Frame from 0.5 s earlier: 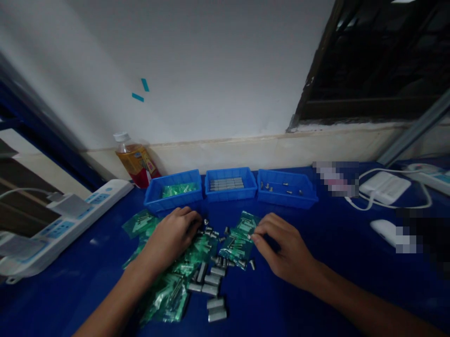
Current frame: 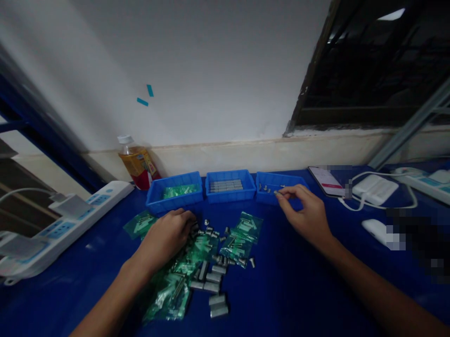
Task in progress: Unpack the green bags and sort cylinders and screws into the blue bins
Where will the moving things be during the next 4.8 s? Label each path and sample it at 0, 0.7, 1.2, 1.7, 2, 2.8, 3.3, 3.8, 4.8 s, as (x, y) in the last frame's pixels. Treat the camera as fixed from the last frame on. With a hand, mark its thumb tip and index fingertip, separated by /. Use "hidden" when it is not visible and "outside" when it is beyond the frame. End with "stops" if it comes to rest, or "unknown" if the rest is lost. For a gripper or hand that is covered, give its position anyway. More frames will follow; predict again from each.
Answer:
small metal screw: (276, 193) (268, 178) hidden hidden hidden hidden hidden hidden hidden
grey metal cylinder: hidden hidden (204, 214) (225, 234) (228, 233) (242, 182) (244, 186) stops
left hand: (189, 221)/(194, 224) (190, 219)/(191, 220) (201, 218)/(206, 207) (220, 240)/(225, 226) (220, 233)/(224, 235) (195, 222)/(202, 223) (191, 222)/(196, 221) (221, 237)/(222, 232) (210, 226)/(212, 224)
right hand: (281, 194)/(280, 195) (269, 179)/(273, 182) (260, 181)/(262, 183) (231, 236)/(229, 239) (228, 239)/(226, 232) (240, 177)/(244, 175) (242, 226)/(241, 226) (228, 248)/(223, 244) (246, 219)/(247, 221)

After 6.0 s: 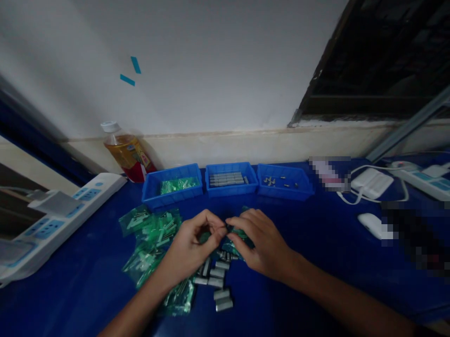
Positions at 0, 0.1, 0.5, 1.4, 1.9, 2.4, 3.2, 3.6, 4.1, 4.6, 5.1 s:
small metal screw: (226, 227) (228, 231) (229, 232) (280, 168) (273, 177) hidden hidden hidden hidden hidden hidden
small metal screw: hidden hidden hidden hidden hidden (230, 209) (283, 179) hidden hidden hidden hidden
small metal screw: hidden hidden hidden hidden hidden hidden hidden (232, 215) (239, 164) (248, 156) (261, 168)
left hand: (223, 229)/(219, 233) (228, 232)/(221, 233) (229, 236)/(226, 230) (223, 214)/(222, 212) (208, 221)/(211, 220) (227, 212)/(225, 213) (227, 234)/(230, 228) (223, 219)/(233, 216) (238, 164)/(234, 146) (247, 151)/(244, 161) (241, 200)/(235, 204)
right hand: (232, 235)/(226, 227) (232, 237)/(226, 231) (234, 234)/(231, 236) (280, 172)/(281, 176) (275, 177)/(283, 182) (247, 196)/(247, 192) (285, 176)/(289, 180) (273, 178)/(277, 179) (244, 165)/(237, 165) (253, 157)/(250, 153) (267, 166)/(265, 168)

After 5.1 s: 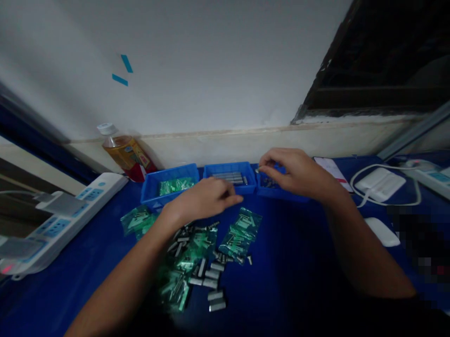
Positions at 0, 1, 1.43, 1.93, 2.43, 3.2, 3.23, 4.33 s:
small metal screw: hidden (242, 173) (251, 167) (262, 166) hidden hidden hidden hidden
small metal screw: hidden hidden hidden hidden hidden (243, 180) (243, 180) (267, 165)
left hand: (236, 204)/(230, 207) (242, 173)/(241, 184) (246, 174)/(250, 169) (249, 187)/(242, 185) (227, 213)/(224, 218) (241, 182)/(240, 190) (242, 182)/(240, 190) (247, 250)/(243, 233)
right hand: (263, 169)/(262, 171) (248, 178)/(244, 176) (255, 160)/(263, 178) (266, 166)/(268, 169) (288, 180)/(285, 180) (247, 185)/(242, 182) (247, 185)/(241, 182) (270, 164)/(271, 169)

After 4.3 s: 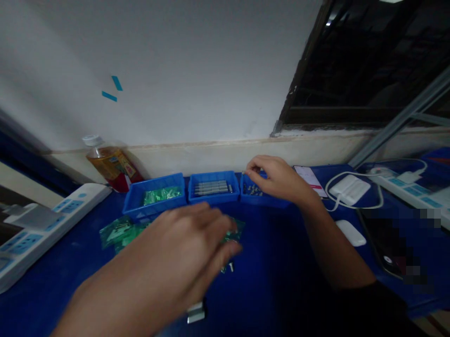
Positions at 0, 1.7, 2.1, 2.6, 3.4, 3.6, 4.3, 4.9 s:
grey metal cylinder: hidden hidden hidden hidden (206, 243) (207, 240) (228, 186) hidden
left hand: (221, 251)/(220, 237) (169, 288)/(172, 282) (175, 232)/(174, 230) (206, 239)/(205, 244) (205, 246)/(208, 249) (203, 244)/(207, 245) (204, 254)/(208, 245) (196, 245)/(200, 239)
right hand: (248, 173)/(250, 177) (276, 187)/(274, 184) (262, 181)/(263, 177) (215, 248)/(209, 238) (212, 254)/(208, 247) (216, 237)/(213, 235) (229, 179)/(229, 178) (225, 190)/(228, 185)

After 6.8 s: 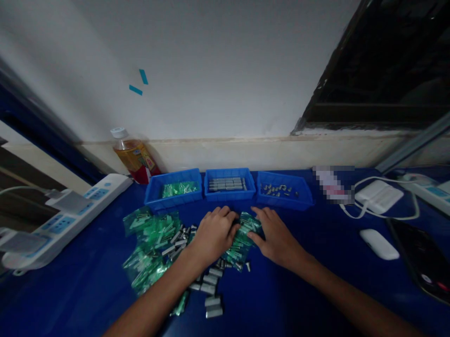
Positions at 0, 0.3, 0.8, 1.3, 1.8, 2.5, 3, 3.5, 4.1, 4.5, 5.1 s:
green plastic parts bag: (249, 224) (263, 225) (188, 182) (186, 188) (186, 188) hidden hidden hidden hidden hidden hidden
green plastic parts bag: (238, 249) (238, 249) (238, 249) (240, 248) (244, 234) (183, 184) (182, 186) (182, 186) (182, 186) (182, 186) hidden
green plastic parts bag: hidden hidden (203, 247) (203, 247) (203, 247) (203, 247) (203, 247) (206, 240) (243, 233) (243, 240) (151, 180)
left hand: (239, 226)/(238, 222) (239, 219)/(241, 231) (181, 183)/(180, 179) (230, 229)/(232, 221) (237, 227)/(239, 229) (181, 189)/(182, 185) (205, 233)/(203, 233) (210, 242)/(206, 228) (240, 241)/(238, 234) (236, 231)/(237, 239) (153, 185)/(150, 184)
right hand: (252, 233)/(251, 213) (263, 227)/(257, 226) (249, 248)/(241, 235) (245, 251)/(240, 233) (258, 245)/(250, 253) (247, 249)/(242, 242) (245, 252)/(240, 245) (245, 261)/(242, 256) (255, 234)/(247, 242) (261, 246)/(247, 241) (250, 251)/(243, 233)

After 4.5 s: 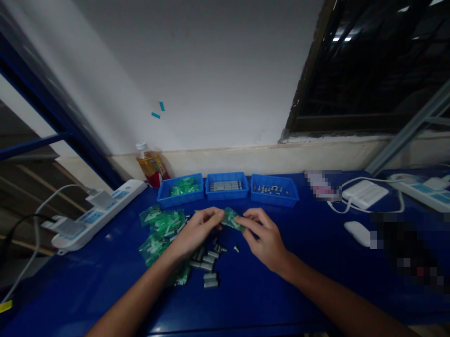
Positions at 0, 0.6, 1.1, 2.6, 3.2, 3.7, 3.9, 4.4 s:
green plastic parts bag: (231, 219) (162, 180) (181, 185) stops
small metal screw: hidden hidden (224, 250) (276, 187) hidden hidden hidden hidden
small metal screw: hidden hidden hidden hidden hidden (228, 221) (226, 220) (274, 185)
left hand: (226, 211)/(228, 221) (163, 183)/(161, 184) (195, 213)/(195, 209) (234, 257)/(238, 258) (235, 220)/(228, 221) (226, 226)/(229, 221) (226, 223)/(227, 223) (229, 238)/(232, 230)
right hand: (246, 225)/(235, 220) (239, 231)/(233, 217) (226, 261)/(222, 250) (278, 186)/(280, 190) (234, 228)/(232, 225) (230, 217)/(232, 230) (231, 224)/(229, 223) (274, 188)/(275, 190)

